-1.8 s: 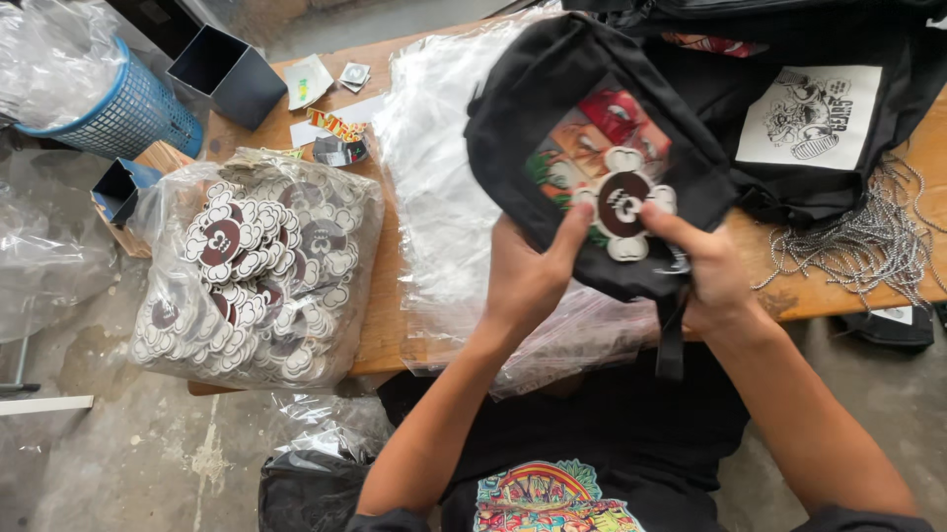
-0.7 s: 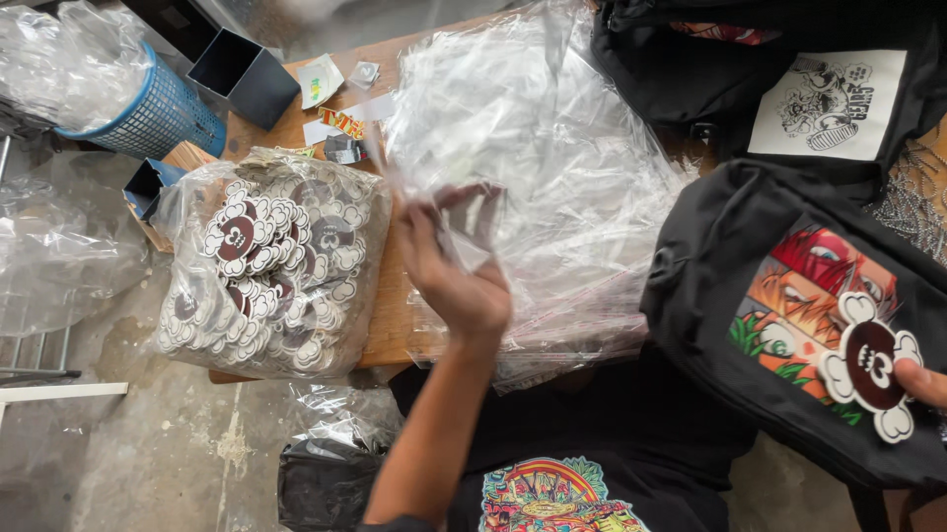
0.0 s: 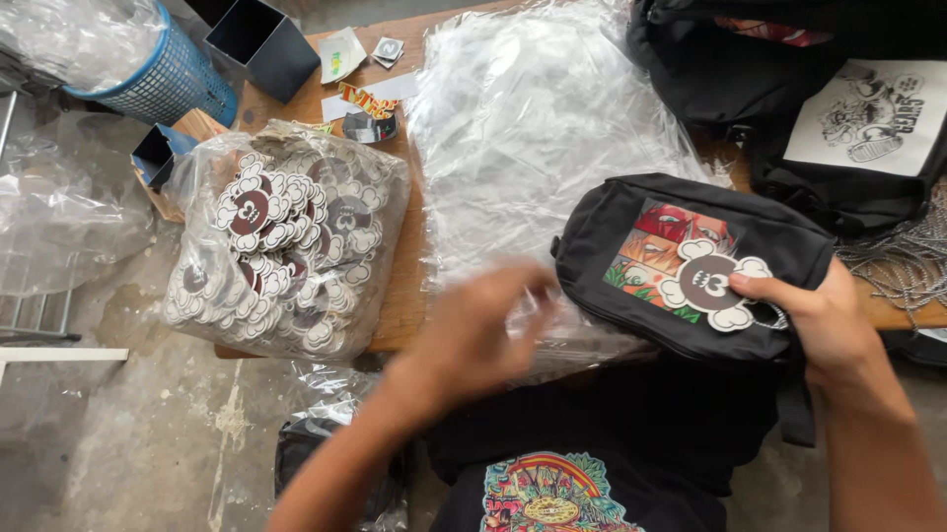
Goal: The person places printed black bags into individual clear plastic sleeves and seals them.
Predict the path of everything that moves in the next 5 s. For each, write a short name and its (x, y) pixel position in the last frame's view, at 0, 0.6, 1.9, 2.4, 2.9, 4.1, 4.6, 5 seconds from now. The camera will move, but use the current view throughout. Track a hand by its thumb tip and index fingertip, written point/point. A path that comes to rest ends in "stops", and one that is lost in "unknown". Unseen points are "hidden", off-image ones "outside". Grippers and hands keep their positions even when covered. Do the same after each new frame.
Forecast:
black pouch with colorful anime print and skull tag: (688, 269) (793, 264) (866, 249) (824, 275) (764, 310) (586, 200) (594, 162) (629, 136)
clear plastic sleeve: (540, 192) (539, 177) (554, 125) (506, 210) (504, 198) (530, 144) (600, 138) (649, 139)
left hand: (547, 308)/(551, 299) (519, 181)/(499, 192) (449, 119)/(508, 177) (576, 242)/(595, 258) (575, 261)/(539, 359) (554, 250)/(569, 219) (597, 200)/(593, 194) (583, 260)/(548, 222)
right hand: (730, 279)/(740, 232) (897, 287)/(890, 276) (936, 319)/(905, 304) unknown

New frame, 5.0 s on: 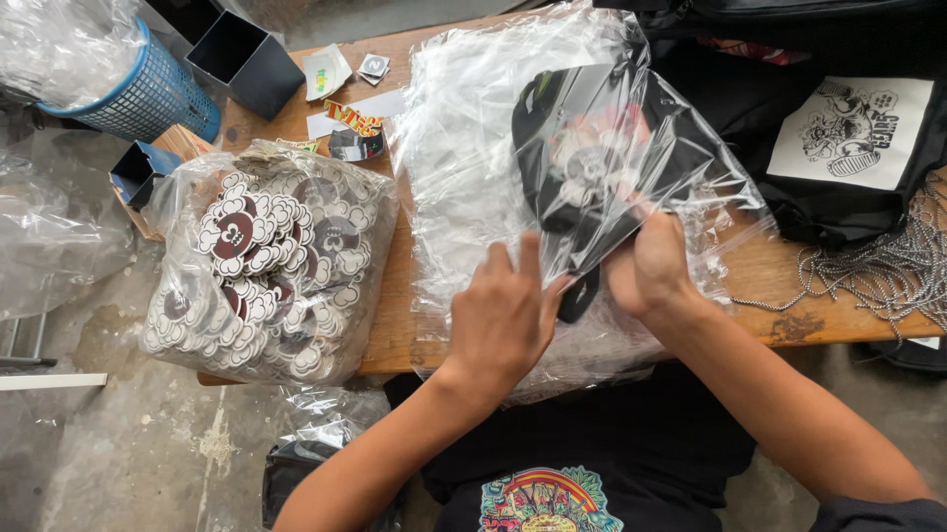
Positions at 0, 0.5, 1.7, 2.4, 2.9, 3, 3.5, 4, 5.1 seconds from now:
black pouch with colorful anime print and skull tag: (610, 155) (580, 152) (554, 192) stops
clear plastic sleeve: (629, 163) (577, 174) (553, 214) (549, 234) (555, 250) (555, 228) stops
yellow and red lettered sticker: (352, 118) (352, 118) (352, 118) (352, 118) (352, 118) (352, 118) (352, 118) (352, 118) (327, 61)
left hand: (567, 282)/(531, 245) (497, 292)/(499, 283) (468, 327)/(445, 329) (453, 398)/(451, 393) (415, 395)/(459, 362) (434, 408)/(483, 366) (462, 382)/(491, 330) (446, 352)/(468, 294) (324, 82)/(317, 84)
right hand: (625, 205)/(613, 183) (609, 188)/(619, 174) (648, 289)/(686, 271) (686, 328)/(687, 316) (703, 350)/(681, 307) (694, 373)/(659, 311) (672, 354)/(627, 324) (576, 242)/(581, 230) (329, 29)/(339, 20)

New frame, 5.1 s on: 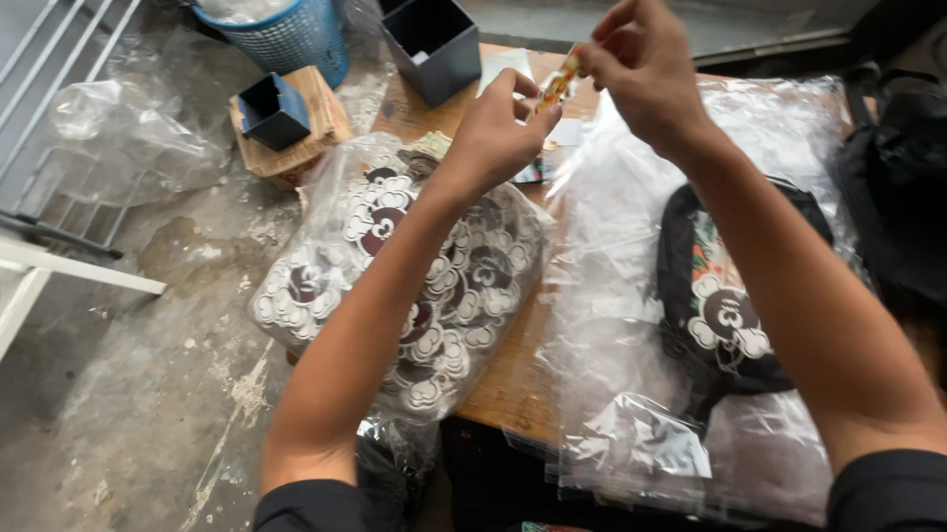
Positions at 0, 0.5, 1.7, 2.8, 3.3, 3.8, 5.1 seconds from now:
clear plastic sleeve: (703, 310) (703, 310) (741, 314) (750, 353) (750, 333) (756, 316) (726, 264)
yellow and red lettered sticker: (558, 84) (854, 431) (846, 351) stops
left hand: (556, 110)/(540, 106) (776, 411)/(756, 381) (718, 474)/(761, 443) (568, 472)/(663, 450) (606, 467)/(661, 440) (669, 465)/(692, 421) (614, 314)/(609, 330)
right hand: (579, 53)/(596, 48) (932, 472)/outside (772, 470)/(799, 440) outside/(848, 480) (892, 525)/(815, 447) (898, 419)/(835, 410) (846, 332)/(855, 356)

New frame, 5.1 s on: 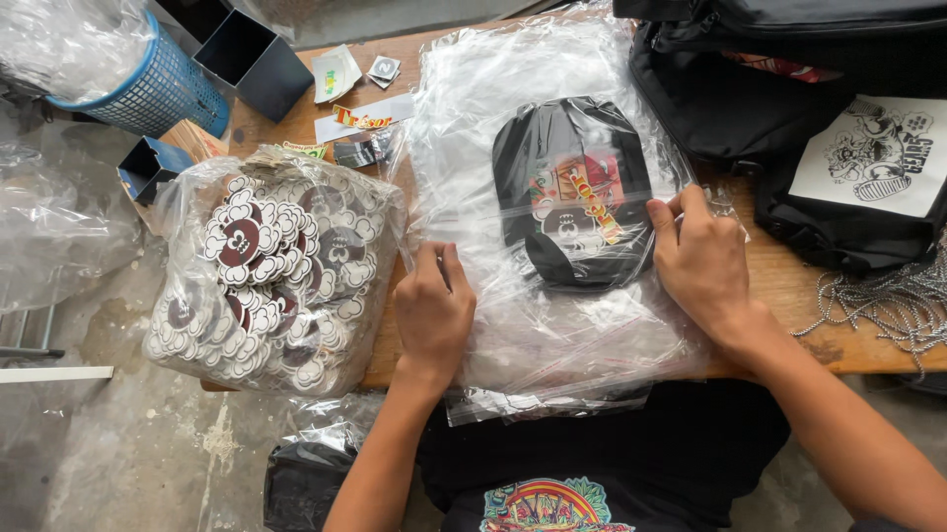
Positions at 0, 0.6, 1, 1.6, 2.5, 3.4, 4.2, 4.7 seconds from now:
black pouch with colorful anime print and skull tag: (573, 192) (573, 192) (573, 192) (573, 192) (570, 181) outside (295, 517) (309, 486)
clear plastic sleeve: (550, 177) (552, 177) (556, 173) (559, 177) (561, 176) outside (300, 493) (322, 470)
left hand: (446, 247)/(452, 263) (457, 257)/(433, 259) (575, 292)/(562, 223) (568, 308)/(540, 222) (535, 255)/(535, 204) outside (279, 510)/(242, 502) (306, 488)/(269, 476)
right hand: (653, 202)/(673, 221) (646, 206)/(669, 226) (649, 204)/(668, 222) (576, 295)/(587, 213) (574, 266)/(567, 179) outside outside/(293, 508) (343, 525)/(320, 491)

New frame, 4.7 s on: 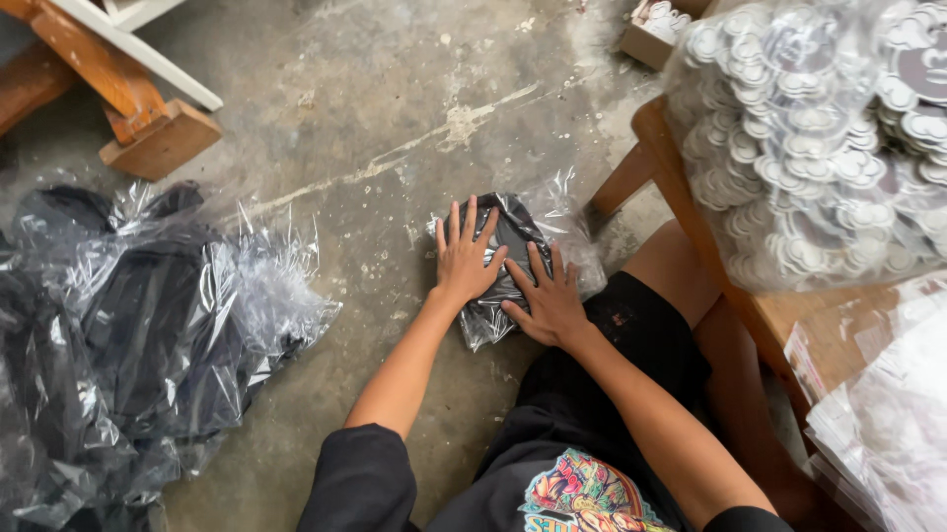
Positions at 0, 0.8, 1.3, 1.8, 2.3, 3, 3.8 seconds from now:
black pouch with colorful anime print and skull tag: (503, 251) (577, 274) stops
clear plastic sleeve: (513, 251) (584, 265) stops
left hand: (505, 252)/(497, 211) outside outside outside outside outside outside
right hand: (502, 309)/(507, 265) outside outside outside outside outside outside

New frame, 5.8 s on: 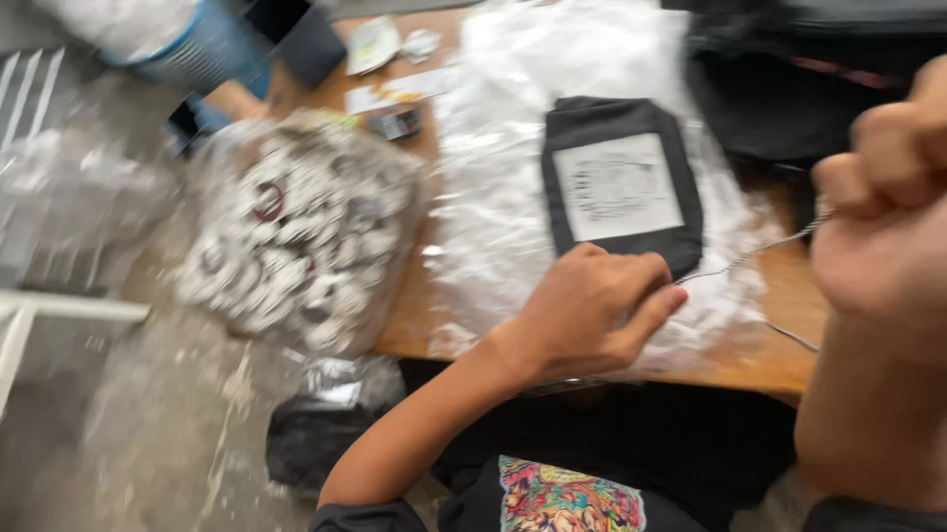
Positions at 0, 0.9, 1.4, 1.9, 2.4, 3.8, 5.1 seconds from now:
silver ball chain: (755, 251) hidden hidden (433, 90) (638, 86) (624, 130) (662, 133)
brown and white skull-and-crossbones tag: (268, 201) (266, 186) (275, 156) (374, 83) (592, 97) (593, 142) (624, 157)
left hand: (681, 299)/(655, 298) (269, 211)/(226, 193) (216, 164)/(154, 142) (386, 75)/(389, 63) (592, 106)/(601, 99) (592, 150)/(604, 135) (612, 166)/(632, 159)
right hand: outside (279, 189)/(304, 167) (299, 147)/(312, 168) (414, 91)/(421, 123) (653, 83)/(646, 76) (633, 123)/(635, 128) (696, 83)/(687, 85)

